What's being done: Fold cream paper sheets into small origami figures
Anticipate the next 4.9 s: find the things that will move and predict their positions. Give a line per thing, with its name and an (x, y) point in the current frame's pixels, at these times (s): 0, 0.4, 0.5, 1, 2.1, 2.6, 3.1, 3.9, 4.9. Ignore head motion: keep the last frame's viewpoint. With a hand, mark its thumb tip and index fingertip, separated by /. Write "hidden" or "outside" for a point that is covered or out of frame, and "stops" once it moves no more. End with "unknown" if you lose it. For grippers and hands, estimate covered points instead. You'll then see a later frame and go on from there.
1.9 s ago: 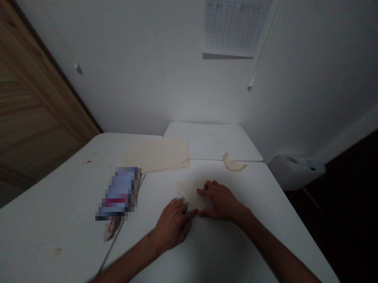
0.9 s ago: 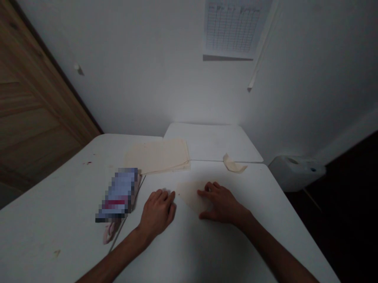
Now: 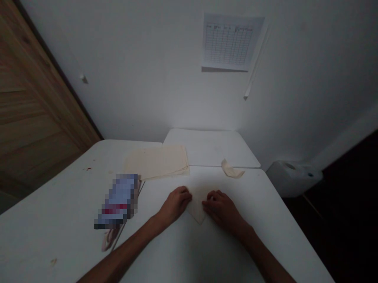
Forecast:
left hand: (191, 199)/(192, 203) (190, 198)/(193, 187) (190, 198)/(193, 187) (190, 198)/(191, 191) (195, 199)/(196, 194) (193, 198)/(194, 201) (193, 202)/(196, 200) (191, 207)/(199, 201) (190, 208)/(199, 201)
right hand: (206, 209)/(203, 206) (206, 200)/(204, 192) (206, 201)/(202, 186) (206, 203)/(201, 186) (204, 196)/(203, 196) (205, 197)/(203, 198) (206, 202)/(201, 200) (210, 207)/(200, 198) (226, 206)/(222, 198)

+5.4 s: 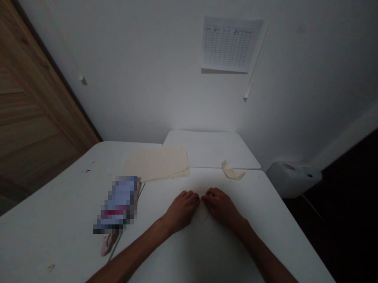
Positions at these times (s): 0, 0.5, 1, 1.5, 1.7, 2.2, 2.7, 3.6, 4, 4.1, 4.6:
folded triangular cream paper: (201, 206) (201, 206) (200, 206) (200, 205) (199, 205) (200, 206) (202, 204) (201, 202) (200, 203) (200, 203) (202, 191)
left hand: (194, 208)/(200, 203) (194, 208)/(200, 204) (190, 211)/(193, 205) (185, 214)/(184, 202) (186, 215)/(186, 203) (192, 228)/(195, 203) (187, 227)/(187, 203) (188, 198)/(190, 185) (187, 200)/(186, 196) (187, 200)/(186, 196) (189, 186)/(188, 189)
right hand: (207, 200)/(203, 200) (206, 202)/(198, 197) (207, 203)/(200, 199) (207, 202)/(200, 198) (207, 203)/(200, 199) (211, 204)/(205, 198) (224, 205)/(220, 197) (212, 198)/(208, 183) (212, 201)/(210, 194) (212, 201)/(212, 196) (216, 184)/(215, 185)

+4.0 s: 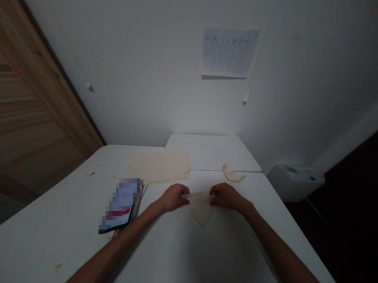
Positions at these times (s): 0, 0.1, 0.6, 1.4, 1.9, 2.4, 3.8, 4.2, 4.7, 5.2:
folded triangular cream paper: (201, 205) (202, 205) (203, 193) (202, 205) (202, 202) (202, 204) stops
left hand: (188, 202)/(187, 198) (188, 202)/(188, 198) (190, 188)/(189, 191) (183, 215)/(186, 213) (187, 206)/(183, 212) (187, 210)/(185, 212) (186, 204)/(183, 208) (185, 204)/(182, 209) (185, 204)/(182, 209) (185, 213)/(190, 207)
right hand: (212, 204)/(211, 196) (213, 203)/(213, 198) (217, 186)/(215, 187) (224, 214)/(217, 213) (222, 206)/(219, 200) (221, 209)/(219, 204) (221, 205)/(217, 198) (205, 224)/(199, 214) stops

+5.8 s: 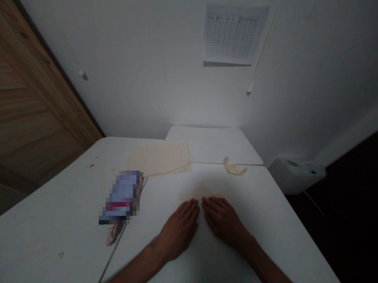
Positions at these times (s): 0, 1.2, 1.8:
left hand: (196, 224)/(202, 208) (193, 231)/(192, 208) (194, 228)/(200, 207)

